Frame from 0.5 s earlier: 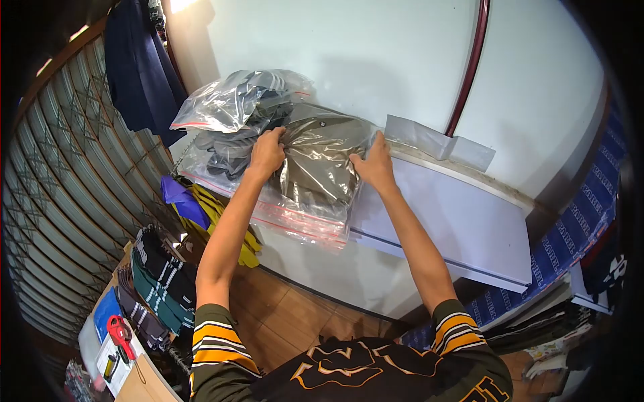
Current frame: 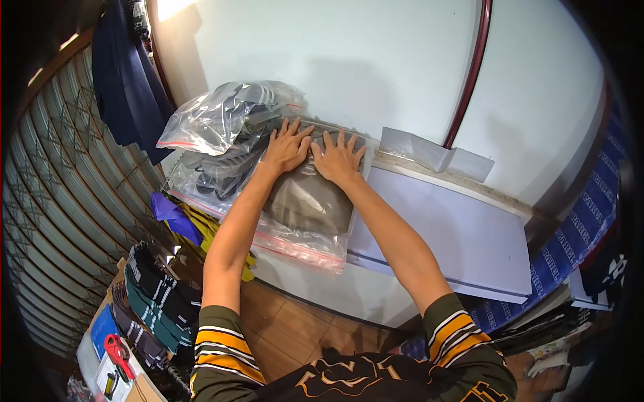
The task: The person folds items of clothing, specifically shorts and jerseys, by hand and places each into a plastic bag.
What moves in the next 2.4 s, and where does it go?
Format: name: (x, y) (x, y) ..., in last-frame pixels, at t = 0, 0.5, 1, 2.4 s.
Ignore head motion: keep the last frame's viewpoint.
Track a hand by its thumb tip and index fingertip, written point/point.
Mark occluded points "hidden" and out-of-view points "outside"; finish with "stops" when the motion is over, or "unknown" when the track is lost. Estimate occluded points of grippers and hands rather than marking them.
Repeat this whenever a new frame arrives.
olive garment in clear plastic bag: (312, 189) (311, 192) (315, 192) (340, 208)
left hand: (308, 139)/(310, 126) (308, 145)/(311, 133) (311, 147)/(310, 133) (339, 320)/(330, 314)
right hand: (314, 145)/(329, 131) (314, 149)/(328, 141) (323, 152)/(333, 144) (427, 373)/(425, 373)

